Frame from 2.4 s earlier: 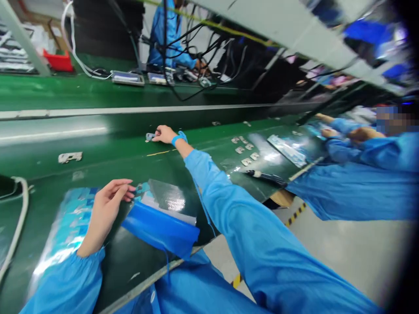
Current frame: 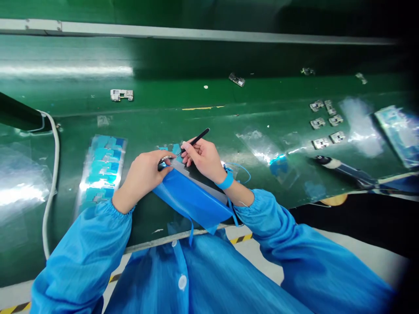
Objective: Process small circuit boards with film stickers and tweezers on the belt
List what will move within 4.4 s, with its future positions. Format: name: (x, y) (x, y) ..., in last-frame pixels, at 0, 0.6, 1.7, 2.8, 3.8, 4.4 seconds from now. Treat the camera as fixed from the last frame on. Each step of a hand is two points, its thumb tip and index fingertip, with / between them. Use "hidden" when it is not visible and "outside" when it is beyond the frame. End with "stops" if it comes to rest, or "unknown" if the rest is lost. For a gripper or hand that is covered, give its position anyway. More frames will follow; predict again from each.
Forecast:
left hand: (169, 167)/(175, 157) (168, 164)/(168, 148) (184, 160)/(179, 151) stops
right hand: (182, 142)/(183, 149) (188, 137)/(185, 146) (189, 145)/(187, 152) stops

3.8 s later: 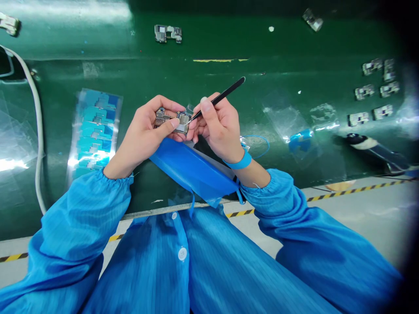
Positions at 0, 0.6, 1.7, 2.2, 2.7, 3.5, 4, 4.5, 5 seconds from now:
black tweezers: (216, 100) (214, 102) (215, 101) (215, 100) (216, 100) (230, 95) (238, 91) (218, 14) (231, 10)
small circuit board: (173, 120) (172, 120) (173, 122) (173, 122) (175, 122) (173, 118) (170, 110) (186, 26) outside
small circuit board: (168, 34) (168, 34) (168, 34) (168, 34) (168, 34) (168, 34) (168, 34) (187, 27) (206, 20)
left hand: (190, 121)/(183, 112) (189, 120)/(183, 112) (189, 122)/(183, 112) (189, 121)/(183, 112) (189, 127)/(183, 113) (188, 122)/(181, 110) (185, 114)/(177, 103) (166, 97)/(153, 78) (161, 91)/(162, 80)
right hand: (203, 95)/(197, 111) (201, 96)/(195, 112) (202, 97)/(195, 112) (202, 96)/(195, 111) (203, 95)/(196, 111) (226, 85)/(207, 101) (240, 83)/(210, 103) (192, 35)/(203, 50) (199, 52)/(219, 40)

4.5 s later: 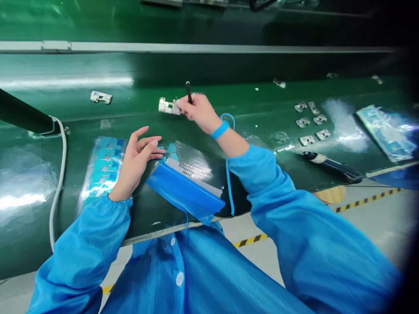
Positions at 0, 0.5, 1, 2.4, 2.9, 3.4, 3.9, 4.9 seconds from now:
black tweezers: (189, 94) (195, 94) (194, 142) (194, 148) (189, 151) (185, 151) (182, 153) (191, 145)
small circuit board: (170, 106) (181, 89) stops
small circuit board: (178, 108) (182, 103) (155, 156) (152, 157) (153, 152) (160, 156) (162, 156) (165, 156)
left hand: (160, 141)/(151, 129) (157, 139)/(157, 131) (163, 150)/(169, 151) (157, 136)/(165, 149) (167, 153)/(166, 141) (174, 159)/(175, 146) (174, 155)/(175, 147) (174, 155)/(174, 146)
right hand: (175, 104)/(183, 110) (180, 113)/(192, 106) (182, 141)/(182, 150) (187, 146)/(186, 153) (180, 150)/(183, 155) (174, 153)/(176, 157) (172, 154)/(175, 160) (179, 145)/(181, 153)

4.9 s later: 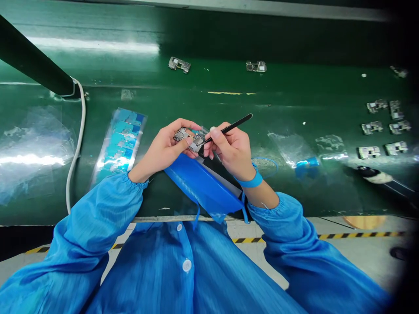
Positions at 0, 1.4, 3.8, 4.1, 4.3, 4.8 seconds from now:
black tweezers: (225, 130) (230, 129) hidden (207, 133) (213, 134) (199, 135)
small circuit board: (190, 139) (196, 141) (176, 138) (181, 136) (219, 134) (222, 142)
left hand: (199, 140)/(200, 130) (204, 140)/(201, 130) (192, 138)/(196, 124) (197, 141)/(198, 130) (200, 142)/(194, 128) (203, 145)/(193, 121)

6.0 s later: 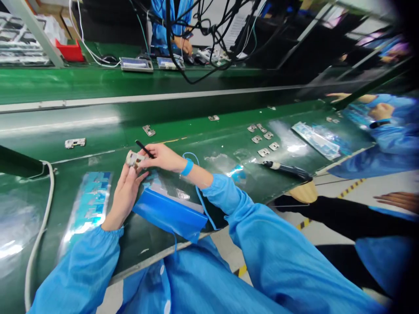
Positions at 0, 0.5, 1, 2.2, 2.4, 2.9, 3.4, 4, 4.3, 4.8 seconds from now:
black tweezers: (145, 150) (172, 167) (172, 171) stops
small circuit board: (134, 160) (148, 179) (148, 180) (157, 187) stops
left hand: (135, 165)/(137, 153) (150, 178)/(153, 186) (152, 180)/(155, 184) (163, 187)/(164, 184) (162, 186)/(164, 182) (164, 185)/(164, 183) (165, 184)/(164, 183) (165, 188)/(164, 183) (167, 191)/(164, 183) (167, 192)/(165, 183)
right hand: (138, 162)/(140, 156) (165, 167)/(166, 172) (161, 175)/(166, 178) stops

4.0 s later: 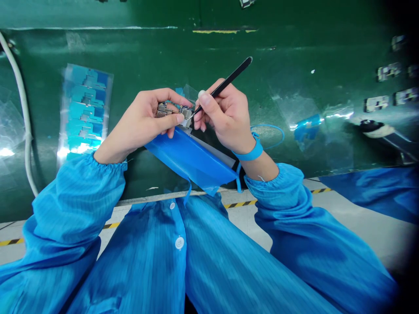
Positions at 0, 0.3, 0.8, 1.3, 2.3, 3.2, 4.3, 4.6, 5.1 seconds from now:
black tweezers: (220, 88) (220, 88) (220, 88) (226, 86) outside (184, 47) (214, 85) (212, 88) (214, 88)
small circuit board: (174, 113) (175, 114) (175, 114) (175, 113) outside outside stops
small circuit board: hidden hidden hidden hidden hidden (115, 45) (157, 97) (165, 104) (167, 109)
left hand: (193, 120)/(192, 111) (194, 127)/(192, 112) (194, 127)/(193, 111) (193, 125)/(192, 110) (149, 70)/(137, 44) (137, 47)/(154, 48) (173, 111)/(170, 109) (182, 116)/(186, 108) (181, 120)/(189, 105)
right hand: (200, 93)/(198, 103) (199, 93)/(199, 104) (197, 93)/(200, 104) (211, 84)/(207, 99) outside/(211, 30) (167, 69)/(175, 76) (203, 78)/(204, 97) (196, 88)/(200, 104) (195, 86)/(196, 101)

